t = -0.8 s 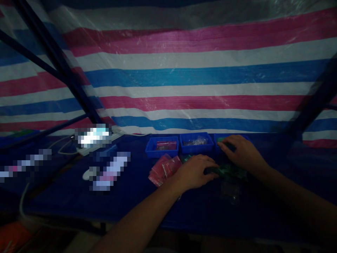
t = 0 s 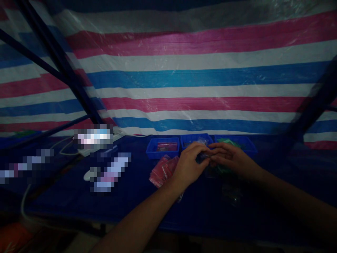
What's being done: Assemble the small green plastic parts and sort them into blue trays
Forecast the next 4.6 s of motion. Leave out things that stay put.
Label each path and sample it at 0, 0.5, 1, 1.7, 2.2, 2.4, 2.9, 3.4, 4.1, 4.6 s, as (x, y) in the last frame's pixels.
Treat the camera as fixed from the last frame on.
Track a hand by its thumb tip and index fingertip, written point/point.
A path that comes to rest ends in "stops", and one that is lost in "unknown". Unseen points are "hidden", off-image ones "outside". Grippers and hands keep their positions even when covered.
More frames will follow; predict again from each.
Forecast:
small clear plastic bag: (209, 157) (213, 150) (211, 150) (210, 152) (207, 157) (207, 156) (208, 150) (208, 153) (215, 135) (207, 143)
left hand: (210, 158)/(213, 153) (210, 155)/(210, 148) (209, 154)/(212, 150) (211, 158)/(210, 150) (208, 150)/(213, 150) (205, 152)/(207, 147) (210, 157)/(205, 142) (207, 152)/(200, 142) (217, 173)/(216, 165) (213, 170)/(216, 163)
right hand: (213, 158)/(210, 148) (218, 150)/(220, 146) (216, 153)/(216, 144) (215, 154)/(214, 150) (213, 165)/(208, 160) (214, 160)/(211, 158) (213, 155)/(214, 148) (212, 158)/(211, 158) (224, 138)/(220, 136) (215, 150)/(209, 146)

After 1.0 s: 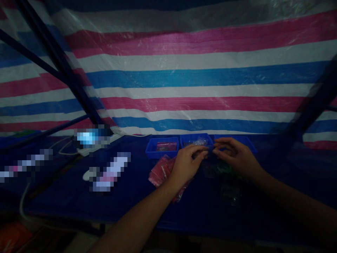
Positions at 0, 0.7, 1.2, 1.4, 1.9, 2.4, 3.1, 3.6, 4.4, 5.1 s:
small clear plastic bag: (210, 150) (209, 151) (207, 157) (206, 156) (208, 150) (207, 153) (215, 135) (206, 143) hidden hidden
small clear plastic bag: hidden hidden hidden hidden hidden hidden hidden (210, 169) (209, 152) (210, 154)
left hand: (208, 153)/(211, 150) (210, 157)/(209, 150) (207, 150)/(212, 150) (205, 152)/(207, 147) (210, 157)/(205, 141) (206, 152)/(200, 142) (217, 172)/(216, 164) (212, 169)/(215, 163) (210, 156)/(208, 152) (210, 161)/(208, 152)
right hand: (215, 153)/(215, 144) (214, 154)/(214, 150) (212, 165)/(207, 160) (213, 160)/(210, 158) (213, 155)/(213, 148) (211, 157)/(210, 157) (224, 138)/(219, 136) (214, 150)/(208, 145) (212, 156)/(211, 152) (213, 160)/(212, 149)

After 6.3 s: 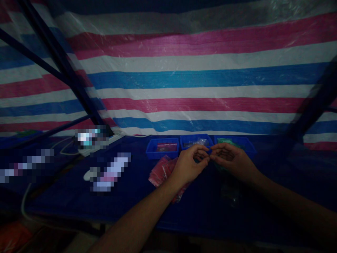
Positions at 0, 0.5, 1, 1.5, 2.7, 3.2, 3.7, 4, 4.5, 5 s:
small clear plastic bag: (210, 154) (208, 158) (206, 153) (208, 150) (209, 151) (208, 152) (220, 142) (223, 134) (205, 144) hidden
left hand: (209, 160)/(210, 151) (209, 164)/(211, 154) (207, 158)/(207, 150) (208, 155)/(206, 147) (208, 157)/(201, 151) (208, 155)/(200, 150) (198, 143)/(200, 143) (210, 168)/(212, 162) (205, 159)/(212, 154) (205, 150)/(203, 143)
right hand: (212, 158)/(211, 150) (210, 162)/(210, 156) (213, 157)/(213, 150) (214, 154)/(212, 148) (214, 154)/(215, 145) (212, 158)/(213, 151) (224, 142)/(226, 137) (229, 137)/(229, 134) (215, 150)/(209, 147) (209, 172)/(201, 165)

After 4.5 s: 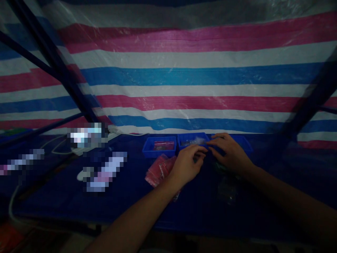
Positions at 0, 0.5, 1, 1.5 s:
small clear plastic bag: (200, 159) (200, 158) (208, 153) (208, 153)
left hand: (202, 157)/(209, 153) (202, 148)/(200, 142) (208, 157)/(209, 152) (209, 157)/(210, 155)
right hand: (212, 149)/(206, 146) (206, 171)/(198, 164) (212, 153)/(211, 148) (211, 156)/(211, 150)

